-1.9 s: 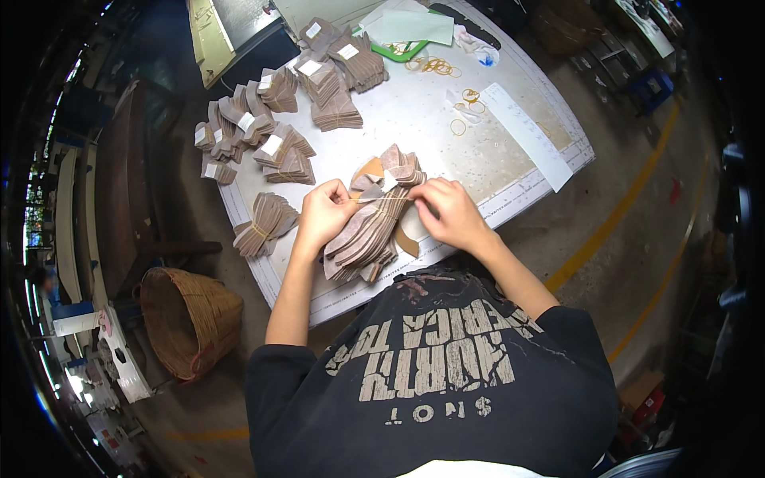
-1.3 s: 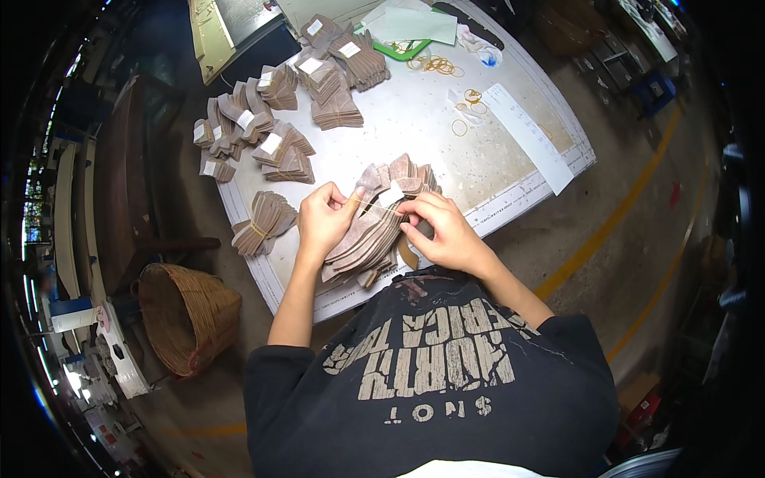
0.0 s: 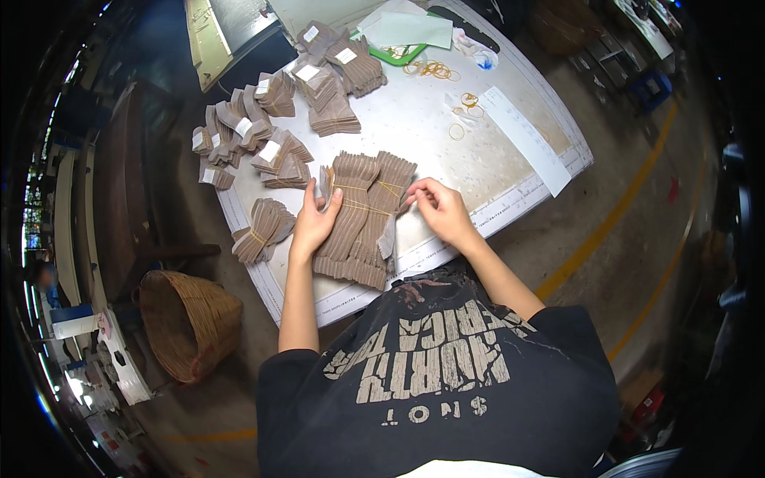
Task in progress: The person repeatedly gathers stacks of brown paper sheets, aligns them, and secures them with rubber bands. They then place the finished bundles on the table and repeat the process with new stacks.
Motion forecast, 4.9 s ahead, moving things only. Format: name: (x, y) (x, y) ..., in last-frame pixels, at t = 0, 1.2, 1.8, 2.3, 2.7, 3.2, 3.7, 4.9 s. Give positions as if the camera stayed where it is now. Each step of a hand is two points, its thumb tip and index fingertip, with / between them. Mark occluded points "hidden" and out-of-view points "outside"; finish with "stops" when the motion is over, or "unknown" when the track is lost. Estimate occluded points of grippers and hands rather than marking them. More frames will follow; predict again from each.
large banded bundle of long brown sheets: (362, 217) (412, 192) (417, 192) (430, 177) (470, 139) stops
small brown stack with white label: (313, 82) (313, 82) (313, 82) (313, 82) (313, 82) (298, 92) (372, 169) (391, 199)
thick banded stack of brown pieces: (329, 103) (329, 103) (329, 103) (329, 103) (329, 103) (329, 103) (329, 103) (344, 142)
tapered banded stack of brown pieces: (336, 122) (336, 122) (336, 122) (336, 122) (336, 122) (336, 122) (336, 122) (376, 160)
yellow rubber band: (457, 131) (457, 131) (459, 132) (479, 124) (495, 114) (493, 103) (489, 100) (496, 92)
left hand: (345, 196)/(313, 179) (398, 202)/(387, 197) (390, 205)/(383, 196) (397, 199)/(386, 189) (408, 146)/(389, 147) (317, 84)/(271, 94) (383, 176)/(360, 150) (343, 129)/(324, 130)
right hand: (416, 195)/(410, 196) (423, 186)/(442, 174) (457, 149)/(461, 140) (473, 133)/(474, 132) (485, 116)/(486, 115) (484, 116)/(484, 116) (483, 110)/(483, 109) (488, 103)/(482, 98)

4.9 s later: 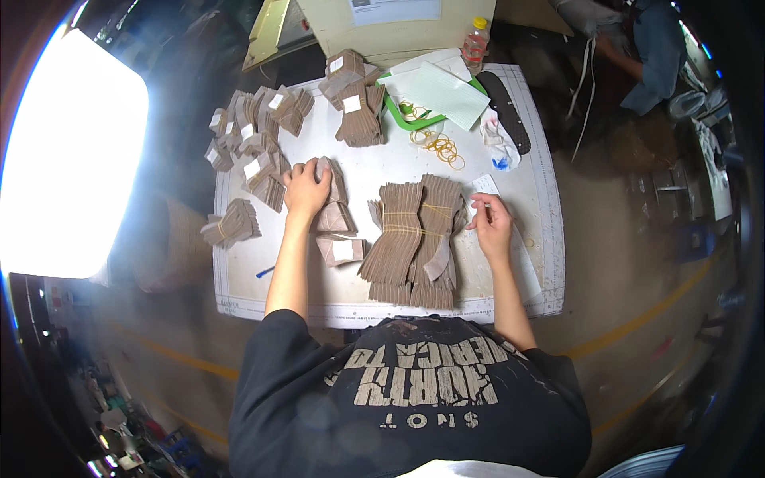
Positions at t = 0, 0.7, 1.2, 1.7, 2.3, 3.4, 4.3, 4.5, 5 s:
small brown stack with white label: (342, 250) (358, 285) (354, 284) (361, 306) stops
thick banded stack of brown pieces: (327, 179) (319, 254) (322, 256) (291, 267) (336, 256) (301, 266) (280, 269) stops
tapered banded stack of brown pieces: (335, 215) (315, 285) (264, 290) stops
left hand: (328, 169)/(316, 160) (320, 256)/(315, 255) (306, 263)/(310, 251) (275, 264)/(277, 234) (313, 261)/(320, 242) (285, 266)/(311, 261) (240, 265)/(279, 251) (234, 267)/(274, 252) (236, 265)/(270, 254)
right hand: (475, 205)/(471, 198) (352, 308)/(366, 261) (347, 311)/(366, 258) (301, 296)/(314, 278) (345, 263)/(370, 246) (314, 278)/(320, 255) (308, 276)/(326, 259) (299, 279)/(323, 259) (296, 277)/(314, 265)

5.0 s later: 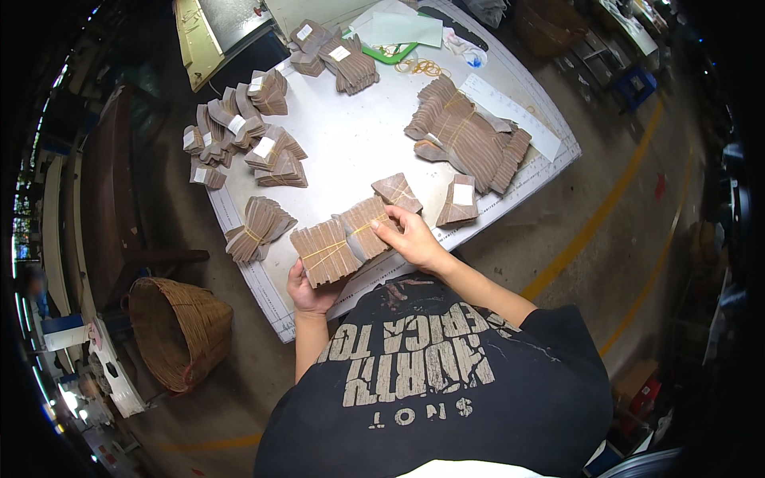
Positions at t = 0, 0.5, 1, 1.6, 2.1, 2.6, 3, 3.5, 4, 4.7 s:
small brown stack with white label: (459, 200) (459, 200) (459, 200) (459, 200) (454, 206) (444, 218) (439, 223) (394, 201) (398, 199) (404, 203)
thick banded stack of brown pieces: (342, 241) (354, 227) (378, 211) (368, 223) (370, 223) (373, 228) (370, 232) (370, 230) (375, 218) (375, 215)
left hand: (290, 260)/(321, 229) (316, 246)/(321, 229) (350, 224)/(349, 221) (359, 223)/(362, 207) (351, 223)/(353, 211) (361, 228)/(348, 214) (355, 232)/(344, 218) (360, 230)/(352, 213) (357, 217)/(364, 205) (361, 213)/(371, 207)
right hand: (370, 224)/(374, 212) (376, 226)/(394, 197) (381, 221)/(396, 189) (378, 229)/(376, 205) (473, 203)/(456, 171) (462, 228)/(458, 194) (455, 237)/(452, 206) (394, 219)/(412, 193) (407, 206)/(414, 200) (414, 182)/(397, 183)

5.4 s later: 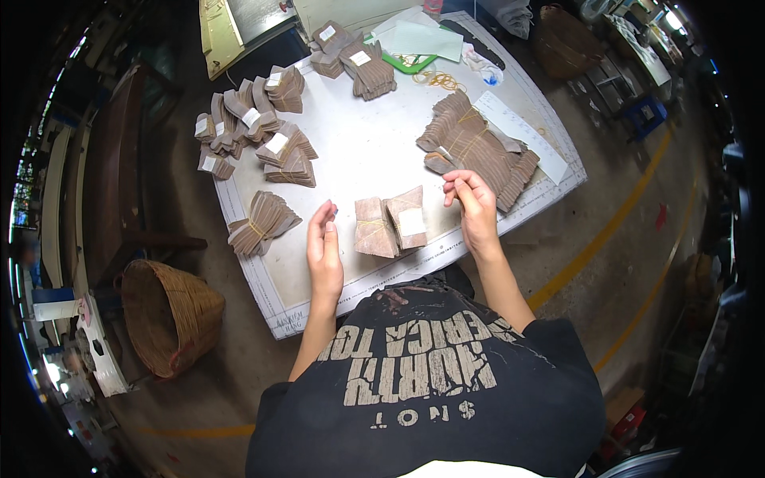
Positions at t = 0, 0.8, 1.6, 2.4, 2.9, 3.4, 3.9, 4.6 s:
small brown stack with white label: (408, 220) (408, 220) (409, 222) (410, 253) (411, 249) (359, 289) (348, 288) (354, 280)
thick banded stack of brown pieces: (374, 228) (374, 228) (378, 229) (380, 263) (380, 259) (329, 277) stops
tapered banded stack of brown pieces: (404, 220) (404, 220) (407, 219) (404, 231) (404, 228) (385, 263) (376, 262) (372, 255)
yellow rubber band: (452, 184) (385, 208) (393, 230) (396, 275) (397, 271) (362, 289) (345, 290) (353, 280)
left hand: (331, 224)/(329, 204) (334, 229)/(343, 219) (372, 227)/(374, 228) (359, 232)/(372, 232) (354, 230)/(376, 229) (332, 243)/(360, 246) (327, 252)/(352, 250) (330, 254)/(356, 245)
right hand: (453, 181)/(441, 181) (443, 196)/(431, 189) (409, 208)/(402, 206) (415, 216)/(402, 220) (412, 216)/(399, 225) (411, 256)/(396, 252) (389, 278)/(385, 263) (385, 271)/(390, 264)

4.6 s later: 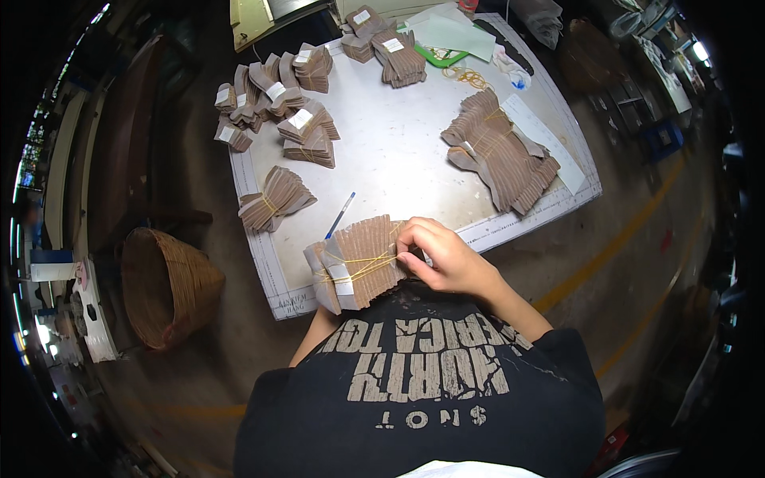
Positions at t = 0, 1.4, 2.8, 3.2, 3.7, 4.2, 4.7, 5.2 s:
small brown stack with white label: (365, 265) (376, 297) (422, 263) (427, 258) (435, 246) (440, 247) (441, 248) (430, 240)
thick banded stack of brown pieces: (335, 257) (351, 270) (388, 265) (397, 261) (402, 253) (408, 254) (409, 255) (399, 245)
tapered banded stack of brown pieces: (386, 243) (408, 258) (424, 238) (420, 230) (424, 224) (428, 222) (431, 219) (422, 215)
yellow rubber band: (365, 265) (383, 307) (403, 276) (409, 274) (410, 253) (413, 255) (412, 220) (409, 216)
left hand: (342, 237)/(369, 230) (374, 227)/(407, 236) (363, 211)/(392, 227) (374, 216)/(380, 221) (377, 227)/(383, 214) (394, 241)/(381, 231) (391, 246)/(374, 234) (375, 241)/(365, 225)
right hand: (401, 259)/(406, 252) (466, 199)/(437, 196) (446, 205)/(434, 216) (437, 235)/(431, 217) (431, 211)/(434, 209) (440, 214)/(438, 211) (444, 228)/(442, 219) (445, 220)/(444, 214)

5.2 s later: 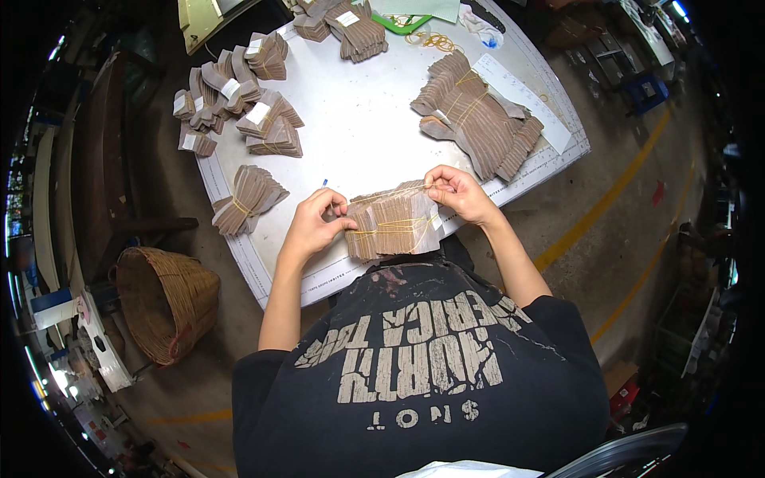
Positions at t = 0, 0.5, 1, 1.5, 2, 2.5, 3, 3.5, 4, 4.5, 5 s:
small brown stack with white label: (412, 219) (415, 222) (409, 226) (397, 223) (395, 216) (396, 228) (386, 198) (388, 190) (428, 164) stops
thick banded stack of brown pieces: (380, 228) (380, 230) (379, 234) (369, 230) (368, 231) (368, 234) (357, 212) (361, 208) (399, 180) stops
tapered banded stack of brown pieces: (400, 194) (398, 197) (394, 198) (387, 193) (386, 189) (384, 192) (383, 192) (385, 187) (425, 168) (428, 171) (428, 163)
yellow rubber band: (387, 196) (385, 200) (386, 208) (375, 218) (371, 220) (365, 219) (358, 209) (369, 199) (409, 172) stops
left hand: (355, 227)/(342, 212) (358, 228)/(344, 223) (373, 235)/(355, 222) (364, 225)/(345, 225) (366, 225)/(343, 228) (365, 229)/(339, 230) (350, 216)/(338, 218) (342, 210)/(362, 199) (420, 366)/(493, 359) outside (461, 438)/(536, 405)
right hand: (426, 196)/(424, 189) (419, 204)/(419, 197) (411, 209)/(412, 201) (405, 210)/(399, 204) (397, 216)/(389, 209) (391, 218)/(380, 216) (390, 204)/(381, 202) (391, 196)/(399, 166) (412, 203)/(432, 150) (413, 211)/(409, 161) (397, 213)/(415, 159)

